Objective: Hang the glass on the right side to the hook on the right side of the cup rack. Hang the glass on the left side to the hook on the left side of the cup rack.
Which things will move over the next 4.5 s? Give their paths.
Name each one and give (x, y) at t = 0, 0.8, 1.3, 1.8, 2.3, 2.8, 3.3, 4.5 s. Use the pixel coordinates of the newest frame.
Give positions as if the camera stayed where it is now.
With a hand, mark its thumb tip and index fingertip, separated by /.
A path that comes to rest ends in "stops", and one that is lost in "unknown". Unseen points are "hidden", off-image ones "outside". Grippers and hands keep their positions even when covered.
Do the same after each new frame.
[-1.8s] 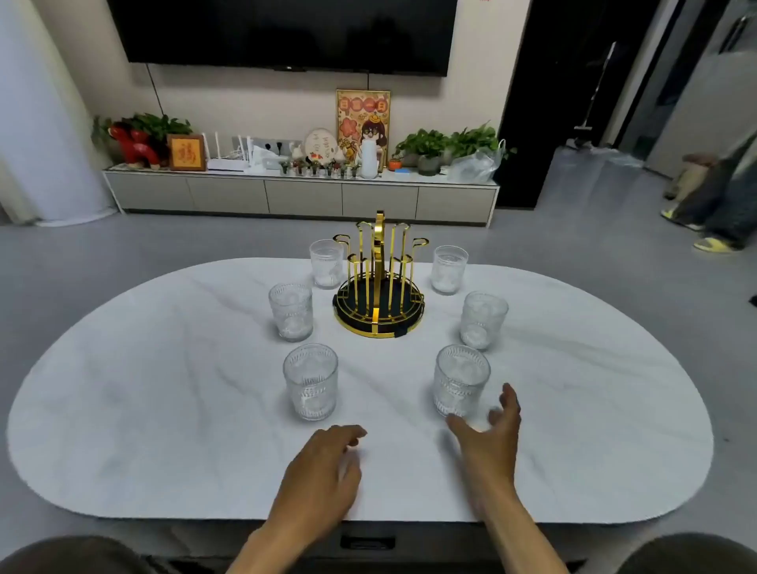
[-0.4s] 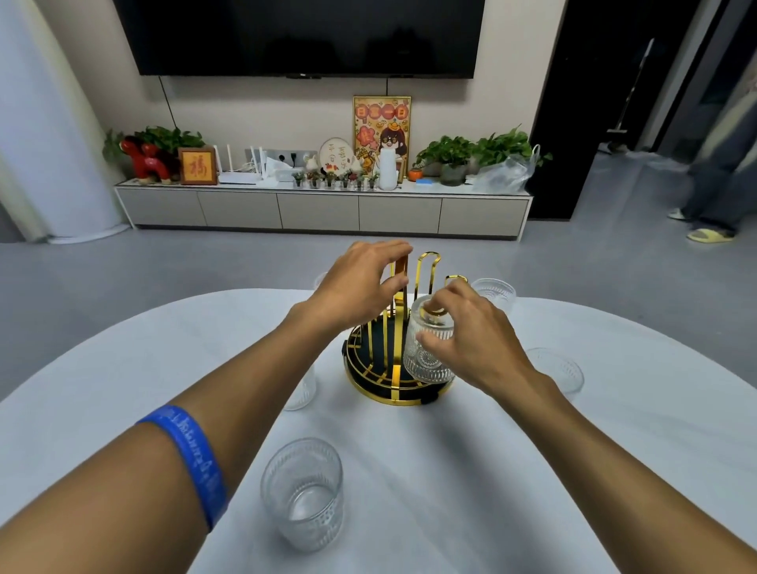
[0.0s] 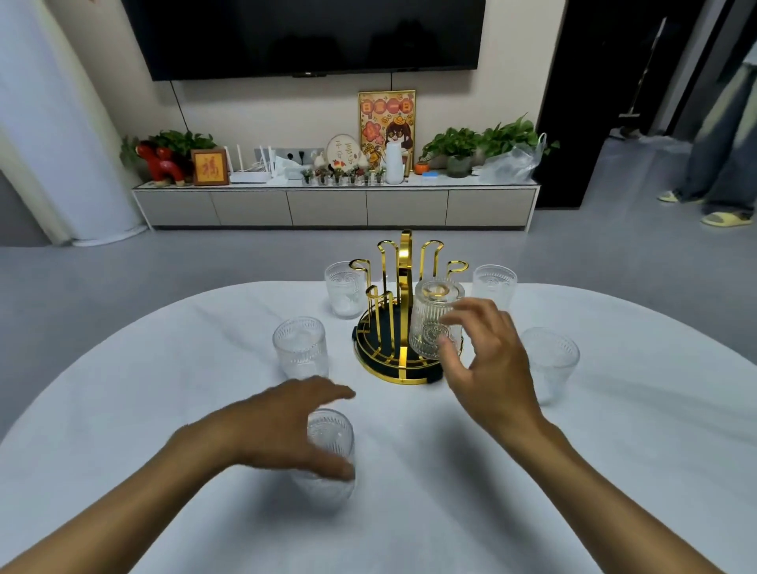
clear ribbed glass: (324, 456) (471, 270) (477, 230) (464, 286) stops
clear ribbed glass: (302, 349) (302, 349) (302, 349) (302, 349) (302, 349) (297, 351) (307, 316) (375, 318)
left hand: (353, 471)/(358, 393) (422, 236)/(419, 211) (404, 238)/(407, 223) (408, 239)/(405, 224) (313, 270)/(309, 253) (266, 348)/(262, 343) (282, 306)/(319, 308) (398, 326)/(384, 278)
right hand: (443, 337)/(444, 323) (489, 240)/(485, 254) (462, 220)/(485, 196) (458, 292)/(454, 259) (459, 291)/(449, 272) (302, 367)/(300, 353) (317, 340)/(318, 337) (426, 278)/(405, 248)

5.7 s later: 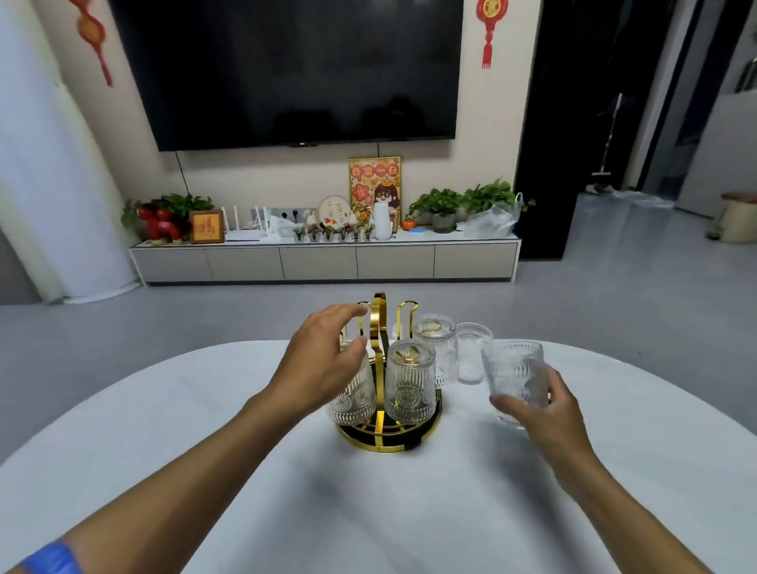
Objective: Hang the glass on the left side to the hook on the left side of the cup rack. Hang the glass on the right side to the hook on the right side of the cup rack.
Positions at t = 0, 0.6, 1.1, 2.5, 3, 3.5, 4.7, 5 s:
clear ribbed glass: (517, 379) (419, 249) (397, 287) (398, 316) stops
clear ribbed glass: (472, 352) (472, 352) (472, 352) (470, 346) (474, 274) (311, 271) (331, 338) (331, 341)
left hand: (364, 328)/(368, 302) (386, 310)/(385, 296) (382, 310)/(383, 298) (384, 310)/(384, 298) (350, 267)/(347, 265) (294, 259)/(300, 264) (346, 345)/(344, 313) (288, 354)/(288, 319)
right hand: (492, 394)/(512, 363) (408, 244)/(446, 219) (386, 295)/(401, 254) (477, 359)/(473, 358) (484, 288)/(485, 286) (355, 293)/(359, 273) (369, 302)/(376, 287) (369, 303)/(375, 288)

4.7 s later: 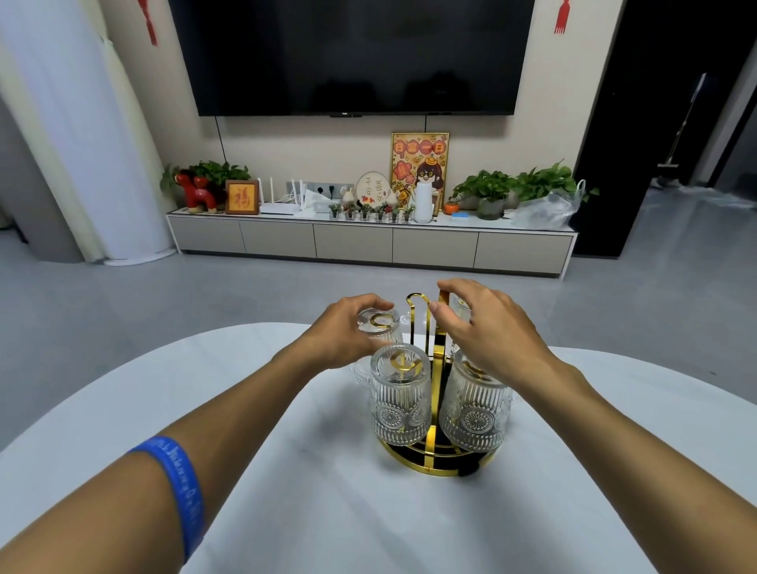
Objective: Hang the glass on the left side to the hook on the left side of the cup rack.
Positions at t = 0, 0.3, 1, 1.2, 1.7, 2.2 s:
clear ribbed glass: (361, 369) (361, 369) (345, 332) (324, 299) (406, 248) (437, 294)
left hand: (396, 346)/(395, 306) (326, 348)/(327, 306) (364, 348)/(352, 336) (338, 316)/(316, 294) (431, 261)/(411, 213) (433, 304)/(430, 264)

